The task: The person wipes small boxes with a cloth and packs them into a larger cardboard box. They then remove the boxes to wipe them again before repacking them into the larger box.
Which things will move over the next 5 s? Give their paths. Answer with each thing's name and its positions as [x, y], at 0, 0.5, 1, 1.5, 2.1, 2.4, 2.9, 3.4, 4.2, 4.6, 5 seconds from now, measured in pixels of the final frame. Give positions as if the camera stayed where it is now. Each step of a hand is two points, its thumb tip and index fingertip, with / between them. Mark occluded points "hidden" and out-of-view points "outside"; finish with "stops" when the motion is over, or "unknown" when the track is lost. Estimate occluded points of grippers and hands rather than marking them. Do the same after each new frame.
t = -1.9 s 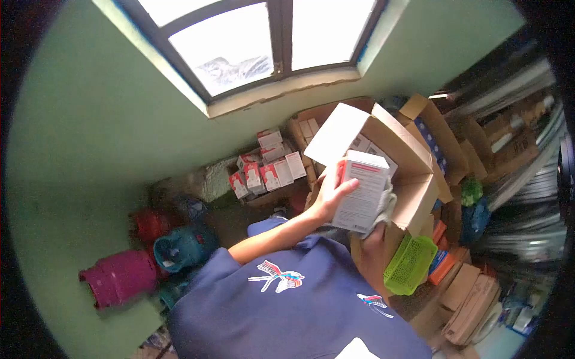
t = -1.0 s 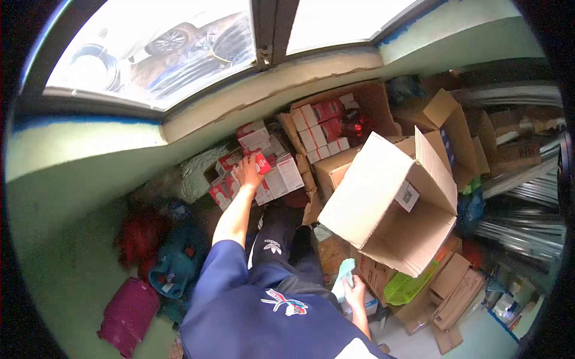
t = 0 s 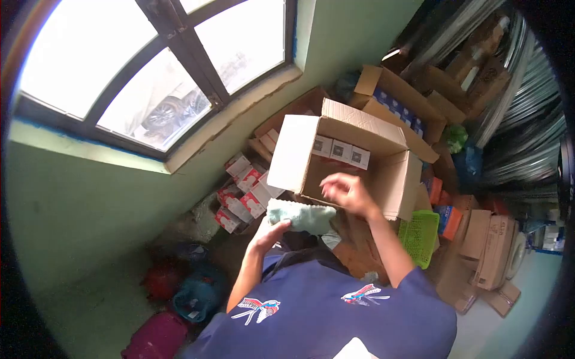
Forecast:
pale green cloth: [301, 216] [259, 244] [243, 223] [409, 215] [414, 243] [396, 251] [382, 223] [390, 243] [355, 197] [318, 192] [381, 232]
red and white light bulb box: [341, 152] [336, 152] [349, 157] [397, 222] [409, 236] [394, 240] [385, 234] [369, 236] [349, 219] [343, 217] [360, 191]
left hand: [288, 222]/[290, 211] [259, 250]/[256, 243] [232, 229]/[232, 217] [395, 256]/[408, 223] [407, 246]/[423, 221] [409, 238]/[423, 216] [383, 236]/[379, 196] [381, 236]/[396, 202] [348, 216]/[340, 181] [338, 222]/[337, 198] [362, 262]/[374, 224]
right hand: [326, 191]/[324, 185] [320, 164]/[326, 140] [346, 175]/[370, 146] [380, 250]/[430, 214] [396, 249]/[444, 220] [374, 260]/[423, 222] [395, 236]/[426, 204] [387, 226]/[394, 202] [359, 214]/[351, 198] [361, 218]/[351, 203] [380, 209]/[365, 192]

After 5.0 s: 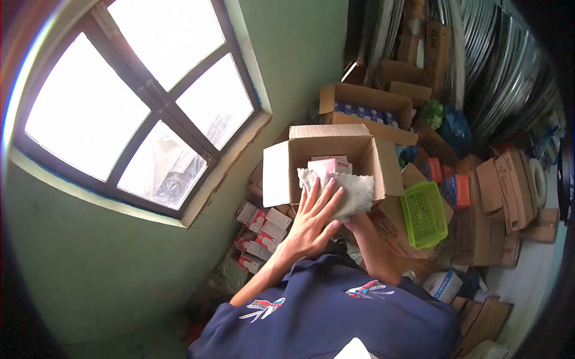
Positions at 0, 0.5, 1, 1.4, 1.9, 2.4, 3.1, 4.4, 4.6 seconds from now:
pale green cloth: [344, 192] [345, 206] [343, 190] [325, 167] [342, 176] [315, 170] [346, 191] [291, 205] [276, 211]
red and white light bulb box: [332, 180] [342, 181] [344, 177] [336, 187] [338, 197] [327, 203] [338, 183] [348, 174] [345, 177]
left hand: [339, 222]/[337, 189] [333, 229]/[338, 200] [338, 223]/[334, 187] [326, 193]/[312, 165] [333, 190]/[326, 161] [323, 190]/[315, 175] [354, 219]/[359, 191] [275, 199]/[296, 187] [278, 218]/[278, 203]
right hand: [351, 185]/[333, 177] [353, 176]/[336, 175] [365, 168]/[362, 158] [350, 174]/[336, 168] [355, 178]/[349, 165] [360, 173]/[353, 159] [354, 175]/[343, 163] [301, 188]/[333, 159] [303, 181]/[325, 157]

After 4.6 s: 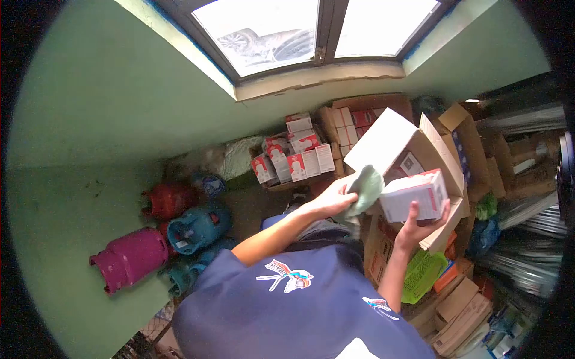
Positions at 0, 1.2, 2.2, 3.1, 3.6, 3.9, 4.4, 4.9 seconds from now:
pale green cloth: [363, 190] [301, 188] [270, 195] [456, 262] [454, 261] [451, 259] [451, 255] [444, 254]
red and white light bulb box: [414, 196] [318, 160] stops
red and white light bulb box: [422, 178] [422, 178] [439, 190] [459, 252] [454, 249] [441, 247] [454, 238] [448, 235]
left hand: [360, 200]/[369, 182] [310, 180]/[297, 174] [267, 180]/[268, 178] [440, 265]/[453, 260] [436, 268]/[464, 253] [453, 255]/[474, 237] [422, 271]/[451, 258] [455, 246]/[475, 210]
right hand: [420, 204]/[449, 204] [398, 211]/[405, 201] [430, 203]/[453, 189] [440, 253]/[478, 263] [436, 251]/[475, 253] [414, 256]/[458, 241] [470, 250]/[468, 234] [469, 249]/[472, 231]

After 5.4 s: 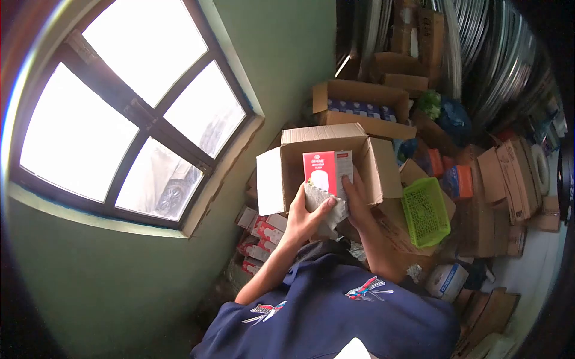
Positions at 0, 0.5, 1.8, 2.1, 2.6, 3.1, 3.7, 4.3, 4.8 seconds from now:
pale green cloth: [325, 208] [327, 207] [344, 224] [310, 172] [307, 164] [327, 178] [327, 187] [335, 164] [314, 187]
red and white light bulb box: [328, 181] [337, 181] [356, 177] [349, 173] [338, 182] [345, 196] stops
left hand: [333, 199]/[318, 181] [327, 189]/[320, 175] [349, 224]/[355, 194] [308, 181]/[308, 158] [281, 175]/[305, 159] [330, 196]/[330, 158] [324, 189]/[320, 156] [335, 181]/[330, 144] [303, 171]/[319, 173]
right hand: [343, 177]/[343, 160] [347, 182]/[348, 168] [377, 177]/[358, 168] [347, 187]/[365, 172] [335, 207]/[374, 167] [352, 194]/[346, 173] [351, 182]/[354, 160] [355, 184]/[343, 172] [353, 185]/[340, 179]

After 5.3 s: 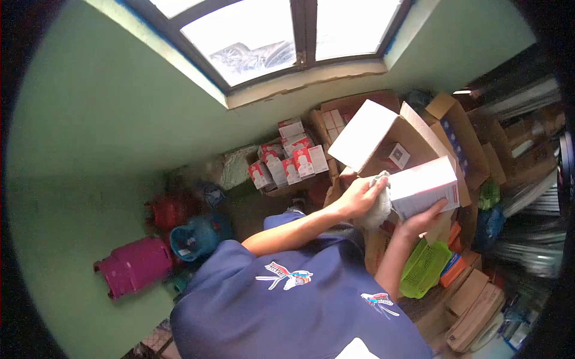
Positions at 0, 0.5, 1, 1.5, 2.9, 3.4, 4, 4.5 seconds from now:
pale green cloth: [377, 203] [292, 206] [283, 193] [286, 192] [440, 222] [437, 245] [448, 261] [423, 212]
red and white light bulb box: [423, 188] [315, 173] [279, 169] [293, 169] stops
red and white light bulb box: [399, 156] [399, 156] [399, 156] [402, 161] [427, 232] [437, 219] [435, 216] [399, 222]
left hand: [384, 179]/[384, 190] [307, 192]/[303, 177] [287, 174]/[272, 181] [290, 180]/[283, 181] [434, 227]/[453, 208] [427, 245]/[451, 234] [435, 281]/[459, 242] [406, 207]/[411, 196]
right hand: [446, 200]/[440, 189] [330, 174]/[337, 159] [341, 197]/[345, 184] [396, 163]/[406, 154] [416, 240]/[450, 230] [424, 237]/[460, 230] [458, 231]/[454, 211] [442, 222]/[430, 206]

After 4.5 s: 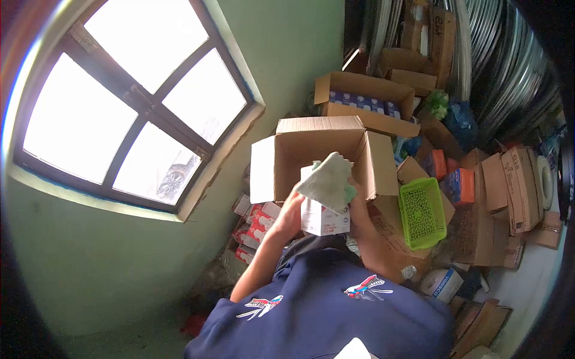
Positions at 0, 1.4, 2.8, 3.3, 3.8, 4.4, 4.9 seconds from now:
pale green cloth: [328, 182] [296, 167] [283, 207] [313, 228] [342, 217] [395, 215] [400, 215]
red and white light bulb box: [324, 206] [283, 203] [248, 191] [253, 174] [297, 189] [295, 199] [295, 199]
left hand: [302, 193]/[310, 181] [286, 208]/[271, 192] [264, 208]/[220, 197] [251, 180]/[226, 163] [289, 199]/[304, 178] [310, 183]/[307, 165] [275, 189]/[276, 184]
right hand: [351, 173]/[333, 172] [296, 165]/[288, 150] [285, 194]/[272, 196] [313, 212]/[313, 224] [335, 216]/[341, 197] [394, 200]/[394, 201] [409, 196]/[417, 189]

